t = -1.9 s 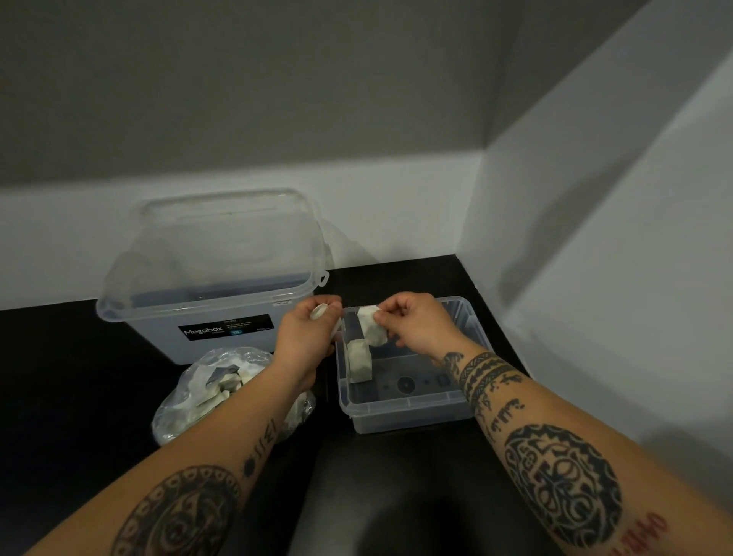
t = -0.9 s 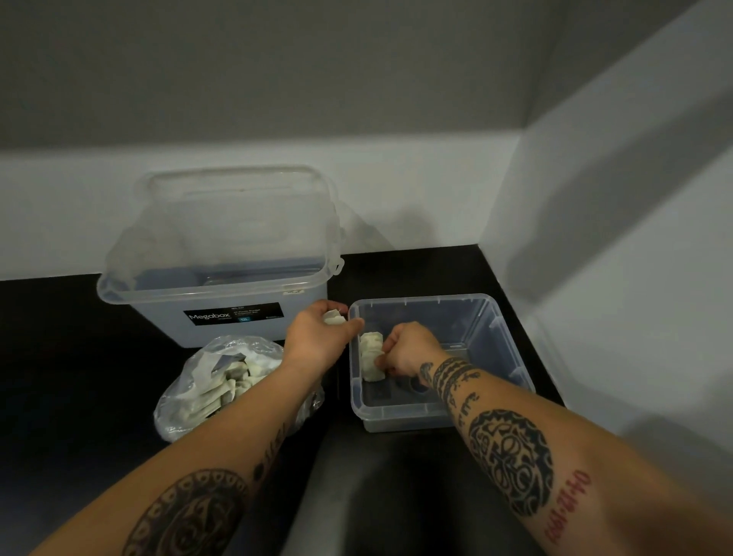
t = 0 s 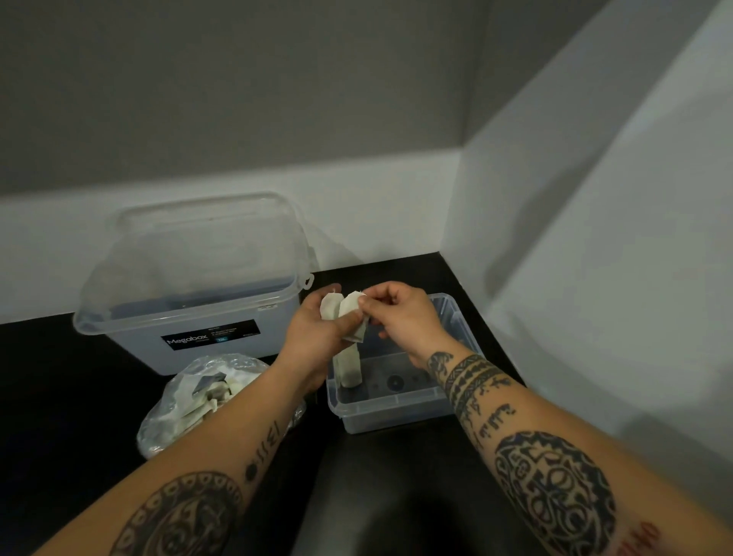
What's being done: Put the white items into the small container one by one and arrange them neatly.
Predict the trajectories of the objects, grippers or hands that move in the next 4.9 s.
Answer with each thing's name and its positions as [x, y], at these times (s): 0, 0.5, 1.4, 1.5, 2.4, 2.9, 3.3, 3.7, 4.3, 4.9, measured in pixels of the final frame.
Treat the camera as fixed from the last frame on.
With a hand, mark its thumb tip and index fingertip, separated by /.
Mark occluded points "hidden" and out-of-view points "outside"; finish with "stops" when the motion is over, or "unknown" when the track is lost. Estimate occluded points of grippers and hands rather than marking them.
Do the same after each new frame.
white tea bag: [354, 314] [360, 304] [356, 370] [356, 374] [352, 380] [352, 380] [352, 380] [352, 380] hidden hidden
white tea bag: hidden hidden hidden hidden hidden [357, 316] [352, 303] [355, 315] [359, 386] [353, 383]
white tea bag: hidden hidden hidden hidden hidden [329, 310] [321, 311] [320, 309] [309, 336] [310, 335]
bunch of white tea bags: [332, 307] [323, 314] [305, 330] [305, 332] [321, 307] hidden hidden hidden hidden hidden
left hand: [359, 314]/[340, 288] [344, 302]/[347, 298] [328, 324]/[318, 328] [328, 325]/[319, 329] [331, 321]/[315, 282] [349, 310]/[346, 297] [341, 303]/[344, 298] [337, 302]/[343, 302] [332, 328]/[320, 325] [333, 329]/[320, 323]
right hand: [361, 298]/[361, 296] [365, 287]/[366, 284] [356, 364]/[357, 361] [358, 365]/[357, 362] [363, 326]/[364, 329] [349, 301]/[355, 294] [356, 290]/[355, 287] [354, 299]/[354, 296] [364, 380]/[362, 376] [356, 377]/[363, 370]

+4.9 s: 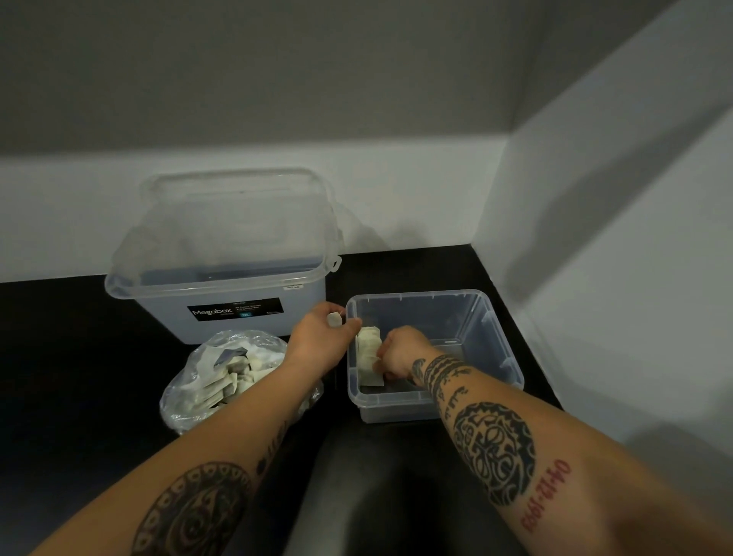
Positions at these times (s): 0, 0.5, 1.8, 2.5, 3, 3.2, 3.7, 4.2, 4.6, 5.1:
white tea bag: [334, 320] [350, 292] [384, 325] [368, 376] [369, 381] [369, 381] hidden hidden hidden hidden
handful of white tea bags: hidden hidden hidden hidden hidden hidden hidden hidden [198, 362] [185, 334]
left hand: [357, 315]/[344, 308] [354, 301]/[350, 269] [356, 292]/[357, 282] [351, 311]/[345, 292] [350, 308]/[344, 290] [332, 300]/[338, 290] [207, 330]/[214, 321] [188, 387]/[201, 356] [175, 332]/[182, 328] [204, 337]/[214, 319]
right hand: [375, 366]/[383, 359] [402, 331]/[394, 325] [388, 315]/[389, 313] [373, 369]/[373, 363] [379, 356]/[384, 347] [370, 322]/[376, 319] [235, 330]/[234, 326] [230, 371]/[244, 378] [208, 348]/[207, 351] [205, 311]/[204, 320]

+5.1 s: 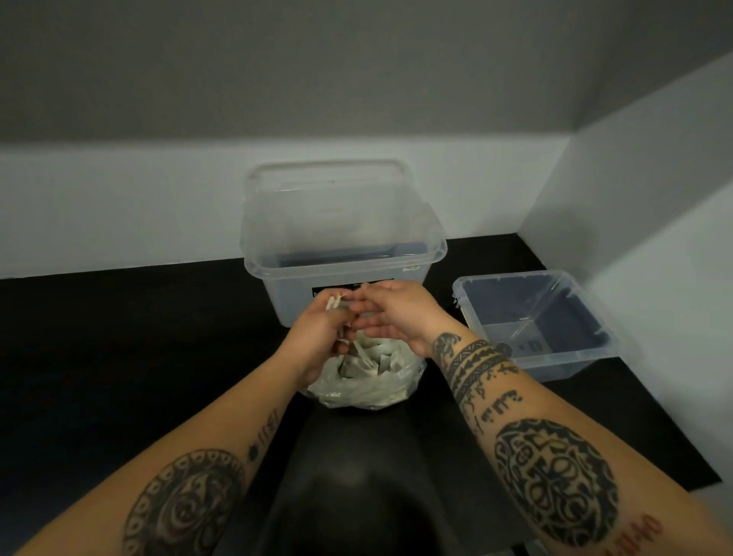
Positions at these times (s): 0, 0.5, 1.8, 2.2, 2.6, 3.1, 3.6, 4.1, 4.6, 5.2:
handful of white tea bags: [337, 312] [313, 325] [306, 326] [310, 336] [309, 327] [360, 324] [351, 318] [398, 300] [417, 290] [456, 287]
white tea bag: hidden hidden hidden hidden hidden hidden [388, 302] [453, 260] [458, 257] [516, 266]
left hand: [355, 314]/[360, 298] [328, 320]/[329, 307] [321, 316]/[314, 302] [323, 327]/[319, 311] [320, 325]/[319, 305] [361, 284]/[372, 288] [359, 304]/[349, 291] [411, 265]/[410, 280] [422, 259]/[422, 262] [470, 266]/[472, 265]
right hand: [360, 289]/[352, 299] [351, 376]/[352, 357] [362, 342]/[359, 350] [347, 363]/[350, 357] [359, 347]/[368, 338] [369, 302]/[371, 302] [388, 294]/[389, 298] [430, 271]/[438, 260] [461, 281]/[444, 269] [481, 263]/[475, 253]

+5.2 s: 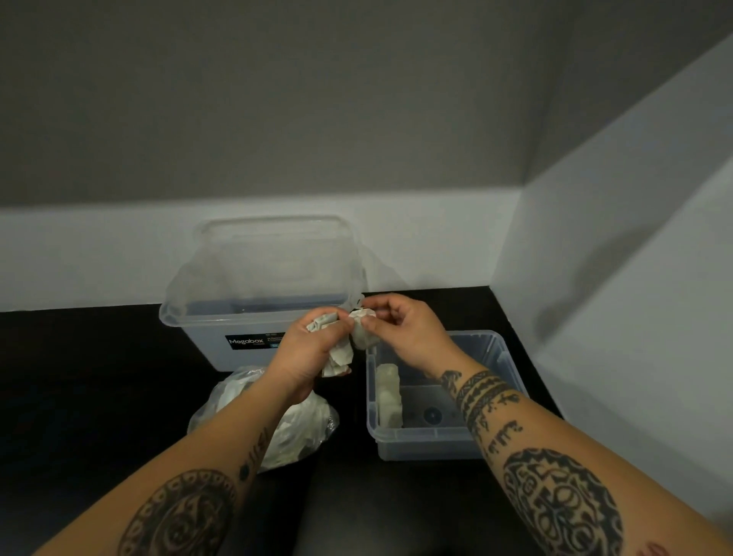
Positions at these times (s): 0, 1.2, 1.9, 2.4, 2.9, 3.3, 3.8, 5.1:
handful of white tea bags: [333, 344] [350, 369] [373, 346] [371, 350] [372, 353] [351, 345] [359, 345] [374, 347]
white tea bag: [363, 328] [391, 417] [395, 417] [395, 417] [395, 417] hidden hidden hidden
white tea bag: hidden hidden [396, 338] [394, 329] [399, 341] [400, 410] [392, 416] [394, 418]
left hand: [353, 323]/[352, 322] [377, 351]/[366, 356] [388, 327]/[387, 320] [383, 320]/[386, 326] [390, 332]/[390, 330] [365, 330]/[368, 329] [372, 331]/[374, 328] [382, 308]/[381, 314]
right hand: [364, 321]/[361, 310] [394, 417]/[393, 403] [397, 327]/[396, 338] [400, 329]/[397, 323] [400, 334]/[398, 325] [405, 405]/[404, 400] [397, 418]/[398, 412] [422, 315]/[418, 309]

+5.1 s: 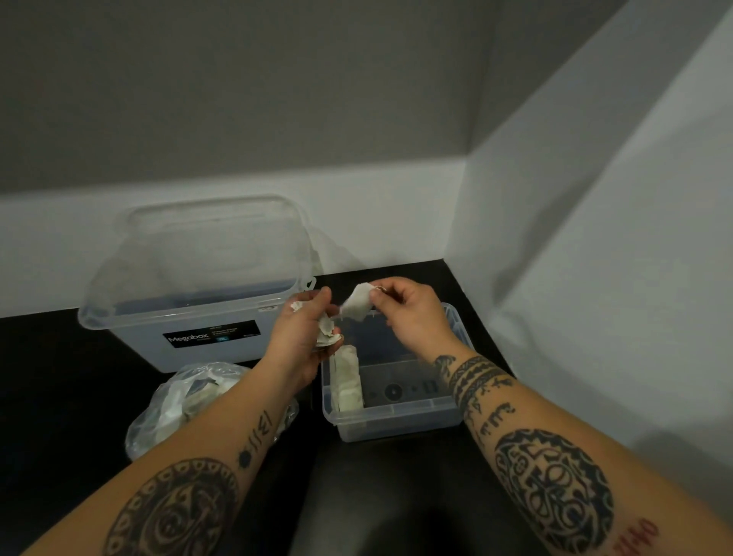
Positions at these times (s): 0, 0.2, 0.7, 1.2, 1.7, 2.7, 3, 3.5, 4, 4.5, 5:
handful of white tea bags: [325, 330] [334, 333] [313, 323] [301, 333] [327, 331] [330, 332] [333, 321] [332, 321] [323, 320] stops
white tea bag: [357, 302] [358, 313] [358, 382] [348, 404] stops
white tea bag: hidden hidden hidden hidden hidden [361, 303] [368, 308] [369, 310] [371, 357] stops
left hand: [331, 289]/[331, 295] [357, 310]/[355, 308] [333, 308]/[333, 302] [326, 321]/[320, 320] [329, 315]/[326, 304] [340, 285]/[348, 303] [361, 302]/[359, 303] [359, 299]/[360, 298] [327, 321]/[328, 307] [325, 324]/[328, 314] [324, 320]/[323, 311]
right hand: [372, 292]/[367, 286] [362, 303]/[359, 295] [361, 370]/[362, 366] [355, 407]/[355, 398] [368, 331]/[369, 331] [371, 295]/[365, 288] [372, 301]/[371, 290] [375, 308]/[375, 304] [380, 357]/[379, 357] [374, 362]/[386, 361] [374, 352]/[385, 358]

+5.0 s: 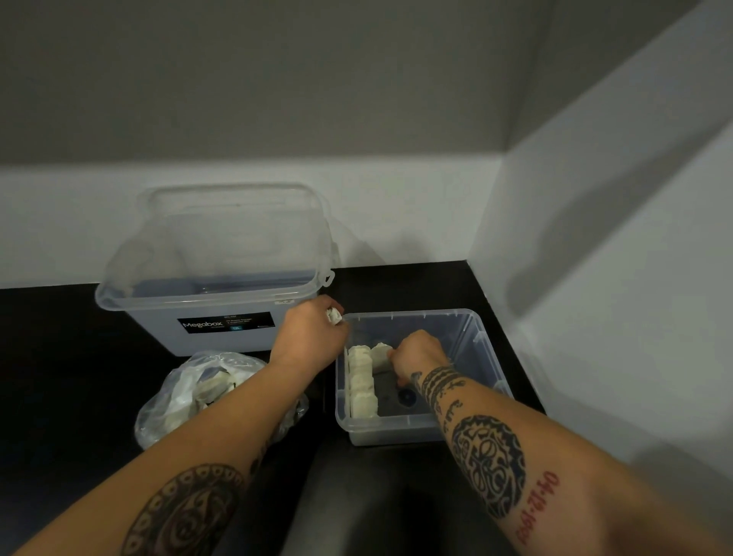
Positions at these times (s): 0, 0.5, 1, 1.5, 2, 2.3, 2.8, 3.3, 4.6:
handful of white tea bags: [334, 316] [360, 312] [354, 306] [349, 305] [356, 308] [338, 310] [327, 323] [330, 310] [354, 305]
white tea bag: hidden [378, 320] [387, 319] [399, 314] [395, 324] [397, 358] [383, 361] stops
left hand: [341, 319]/[341, 309] [367, 307]/[361, 294] [382, 303]/[372, 288] [374, 292]/[373, 291] [384, 308]/[384, 309] [357, 306]/[353, 304] [342, 325]/[336, 320] [339, 316]/[340, 307] [381, 301]/[381, 297]
right hand: [390, 354]/[400, 360] [402, 312]/[395, 319] [399, 300]/[397, 289] [402, 290]/[396, 282] [394, 314]/[390, 310] [398, 351]/[396, 348] [387, 363]/[390, 358] [393, 365]/[404, 366] [398, 293]/[392, 286]

